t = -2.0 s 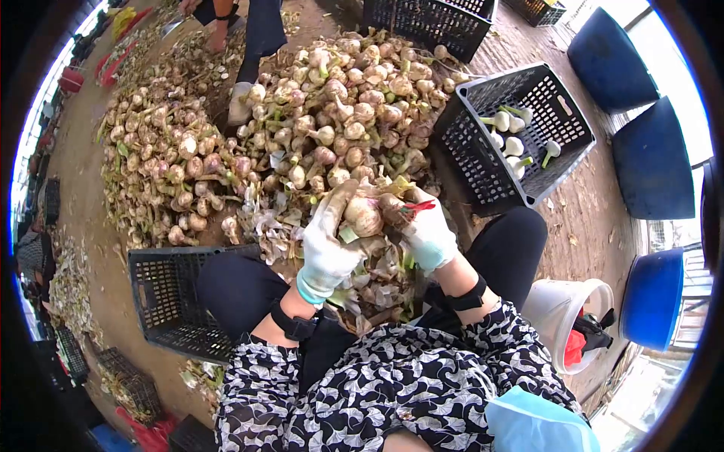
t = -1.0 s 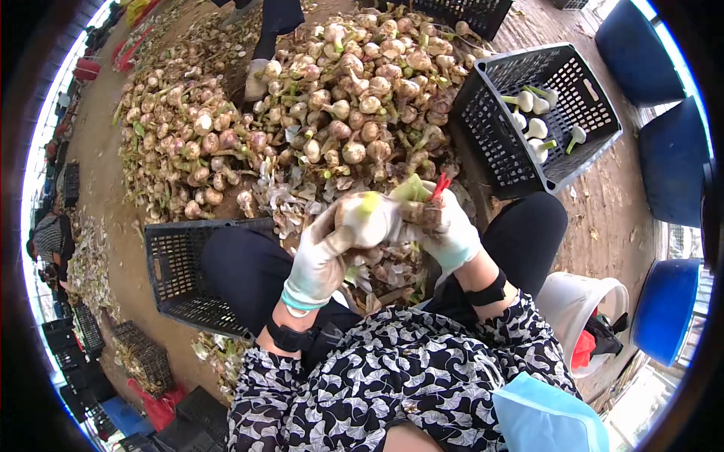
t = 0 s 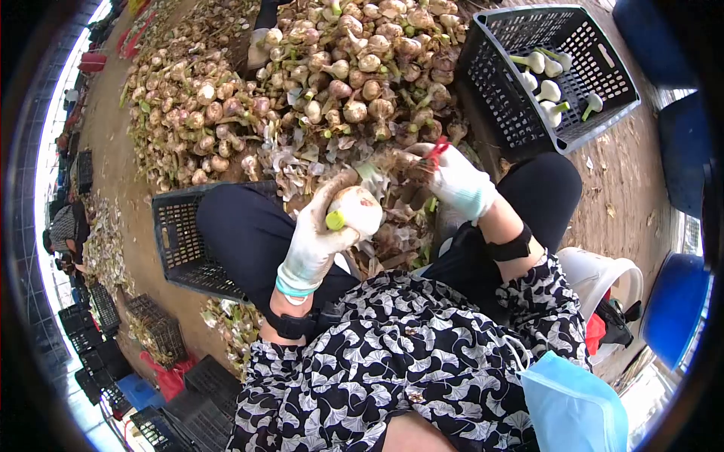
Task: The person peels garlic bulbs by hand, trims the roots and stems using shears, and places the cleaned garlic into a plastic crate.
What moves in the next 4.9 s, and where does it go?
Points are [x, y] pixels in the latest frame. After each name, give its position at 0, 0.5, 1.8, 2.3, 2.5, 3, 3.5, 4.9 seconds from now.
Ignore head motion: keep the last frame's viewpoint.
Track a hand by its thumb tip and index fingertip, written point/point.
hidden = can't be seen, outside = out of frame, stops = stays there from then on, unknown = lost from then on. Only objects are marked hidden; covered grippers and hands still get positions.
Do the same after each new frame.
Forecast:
small red-handled cutter: [436, 153] [393, 204] [411, 167] [409, 169] [542, 111] [391, 105] [417, 155] [429, 127]
garlic bulb with green stem: [355, 211] [355, 213] [361, 186] [359, 180] [506, 94] [537, 91] [568, 89] [568, 89]
garlic bulb with green stem: hidden hidden hidden hidden hidden [360, 100] [361, 167] [349, 204]
left hand: [357, 233]/[354, 179] [369, 230]/[348, 183] [333, 187]/[334, 168] [335, 160]/[350, 150] [311, 135]/[329, 117] [298, 158]/[320, 156] [377, 185]/[349, 144] [352, 215]/[357, 170]
right hand: [412, 169]/[397, 161] [383, 204]/[394, 192] [389, 160]/[385, 153] [384, 183]/[379, 144] [468, 84]/[454, 72] [381, 124]/[382, 130] [390, 157]/[387, 144] [420, 144]/[410, 136]

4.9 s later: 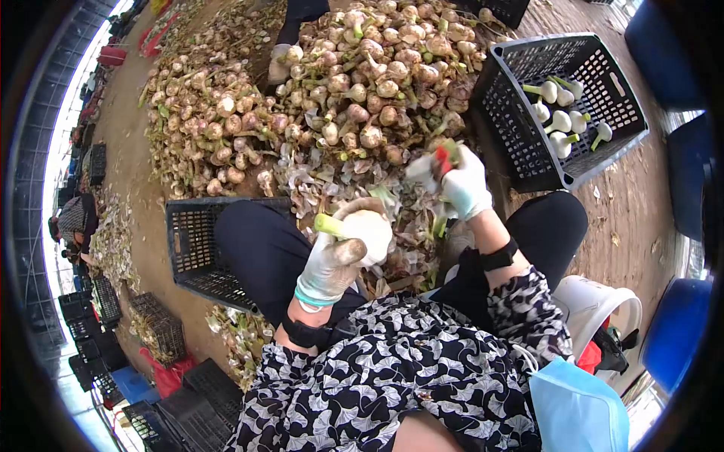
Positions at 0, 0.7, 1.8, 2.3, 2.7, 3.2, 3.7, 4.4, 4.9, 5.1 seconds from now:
small red-handled cutter: [442, 160] [406, 231] [446, 198] [436, 200] [472, 187] [411, 211] [435, 178] [473, 123] [481, 160] [487, 150]
garlic bulb with green stem: [364, 235] [368, 226] [371, 219] [383, 216] [379, 211] [373, 202] [194, 227] [203, 258] [214, 252] [218, 249]
garlic bulb with green stem: hidden hidden hidden hidden hidden hidden hidden [395, 167] [407, 189] [432, 173]
left hand: [367, 247]/[372, 202] [377, 242]/[362, 200] [351, 191]/[369, 183] [359, 185]/[380, 180] [380, 196]/[394, 187] [346, 180]/[363, 174] [166, 228]/[181, 214] [181, 244]/[196, 242] [181, 235]/[177, 222] [164, 268]/[165, 264]
right hand: [433, 176]/[423, 168] [393, 219]/[401, 206] [408, 222]/[403, 209] [404, 202]/[412, 191] [450, 200]/[432, 185] [393, 210]/[397, 191] [437, 140]/[432, 128] [434, 133]/[419, 125] [460, 163]/[427, 153] [462, 155]/[446, 144]

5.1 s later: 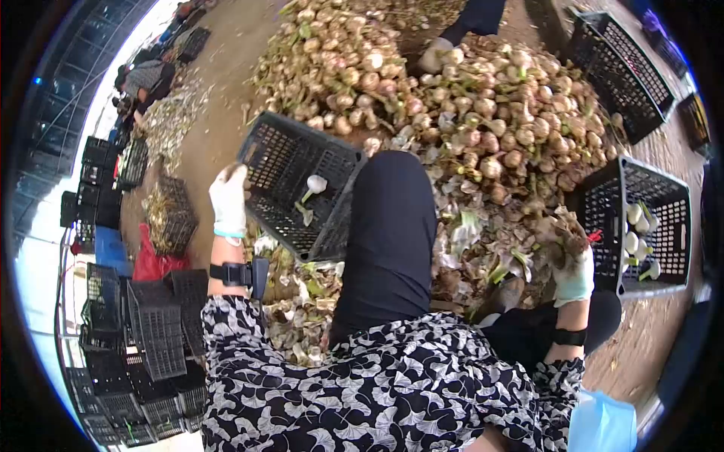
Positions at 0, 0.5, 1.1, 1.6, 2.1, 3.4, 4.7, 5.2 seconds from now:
small red-handled cutter: [593, 237] [551, 235] [511, 227] [554, 227] [613, 245] [531, 242] [538, 235] [532, 237]
garlic bulb with green stem: [316, 184] [302, 178] [294, 136] [640, 174] [621, 261] stops
garlic bulb with green stem: [546, 231] [520, 235] hidden hidden [555, 230] [507, 221] [497, 244] [501, 244]
left hand: [248, 169]/[248, 165] [317, 182]/[311, 175] [291, 128]/[301, 131] [624, 132]/[610, 119] [559, 235]/[553, 210] [499, 207]/[508, 197] [502, 260]/[505, 224] [502, 254]/[501, 223]
right hand: [577, 231]/[565, 215] [532, 235]/[530, 226] [508, 227]/[510, 215] [553, 227]/[554, 210] [586, 240]/[581, 220] [524, 235]/[524, 224] [513, 230]/[509, 230] [522, 238]/[524, 234]

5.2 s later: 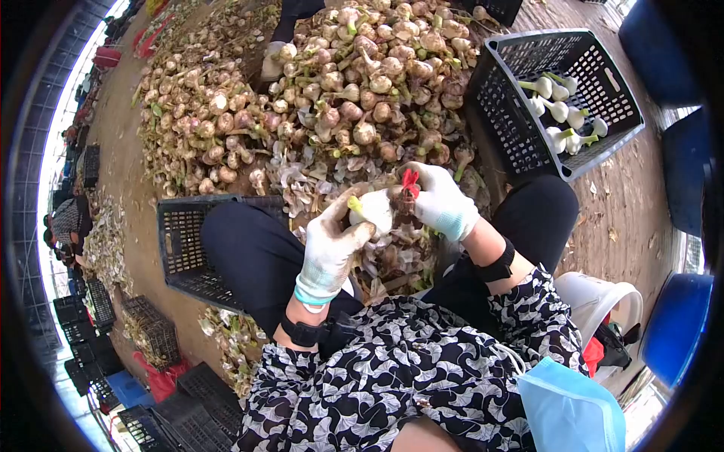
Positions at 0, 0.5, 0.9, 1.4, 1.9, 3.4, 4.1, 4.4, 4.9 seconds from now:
small red-handled cutter: [409, 183] [404, 206] [409, 203] [400, 212] [427, 173] [400, 164] [431, 178] [425, 179] [429, 174]
garlic bulb with green stem: [373, 211] [351, 209] [342, 209] [345, 204] [357, 207] hidden [217, 264] stops
garlic bulb with green stem: hidden hidden hidden hidden hidden hidden [357, 199] [372, 202] [372, 203]
left hand: [370, 225]/[363, 191] [324, 187]/[348, 167] [304, 184]/[325, 165] [308, 176]/[334, 176] [326, 171]/[342, 153] [196, 216]/[169, 203] [365, 203]/[348, 167] [405, 221]/[346, 163] [395, 217]/[359, 167]
right hand: [396, 191]/[400, 185] [374, 204]/[372, 187] [380, 208]/[377, 198] [375, 215]/[377, 202] [394, 188]/[389, 183] [417, 164]/[418, 150] [388, 172]/[382, 160] [385, 174]/[382, 165] [407, 193]/[398, 172]

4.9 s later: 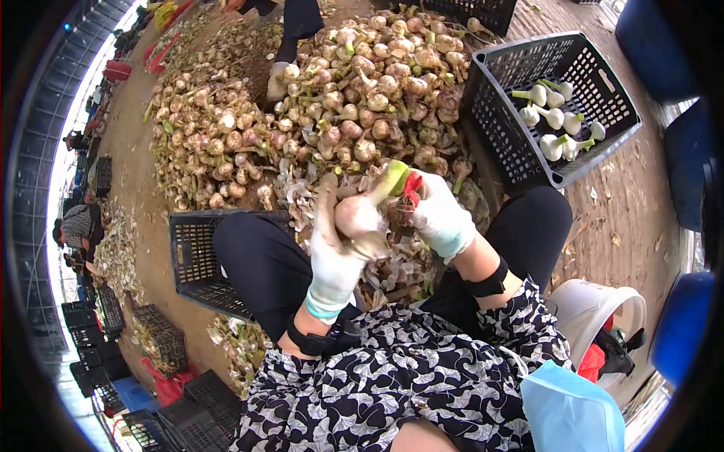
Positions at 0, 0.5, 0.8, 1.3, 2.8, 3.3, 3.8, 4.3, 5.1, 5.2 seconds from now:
small red-handled cutter: [412, 188] [442, 173] [431, 187] [407, 209] [408, 215] [435, 185] [396, 243] [458, 171] [410, 197] [406, 206]
garlic bulb with green stem: [358, 216] [357, 216] [343, 222] [362, 221] [349, 215] [368, 198] [349, 181] [577, 116] [574, 78] [574, 78]
left hand: [376, 228]/[345, 184] [330, 201]/[362, 194] [357, 237]/[341, 190] [372, 252]/[366, 191] [349, 176]/[351, 165] [352, 162]/[371, 146] [337, 159]/[350, 153] [390, 121]/[409, 127] [328, 165]/[364, 163] [340, 180]/[366, 171]
right hand: [391, 206]/[384, 187] [409, 201]/[397, 192] [406, 207]/[388, 208] [417, 196]/[408, 190] [388, 197]/[391, 190] [433, 193]/[422, 184] [399, 234]/[392, 225] [452, 183]/[459, 188] [408, 188]/[397, 161] [402, 195]/[390, 169]

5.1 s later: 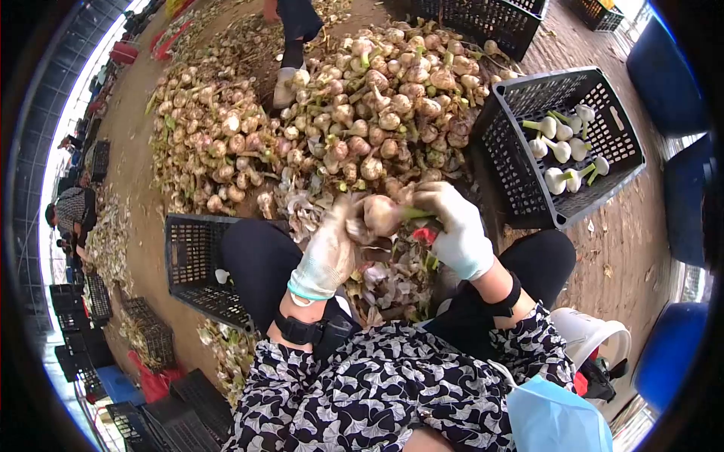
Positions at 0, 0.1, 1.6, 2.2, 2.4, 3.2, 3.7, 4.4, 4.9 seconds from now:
small red-handled cutter: [423, 236] [419, 246] [450, 207] [465, 204] [423, 229] [467, 204] [467, 222] [421, 227] [415, 248]
garlic bulb with long green stem: [381, 215] [375, 220] [382, 235] [394, 230] [388, 225] [393, 231] [392, 243] [376, 237] [384, 238]
left hand: [344, 197]/[381, 198] [355, 213]/[381, 204] [390, 252]/[384, 223] [407, 257]/[386, 207] [397, 240]/[390, 207] [366, 224]/[370, 197] [382, 252]/[382, 214] [395, 256]/[374, 198] [388, 259]/[388, 217]
right hand: [421, 226]/[415, 201] [415, 233]/[408, 208] [442, 240]/[406, 217] [442, 233]/[431, 224] [415, 232]/[411, 213] [440, 233]/[420, 218] [427, 252]/[419, 254] [430, 223]/[427, 207] [408, 233]/[412, 218]

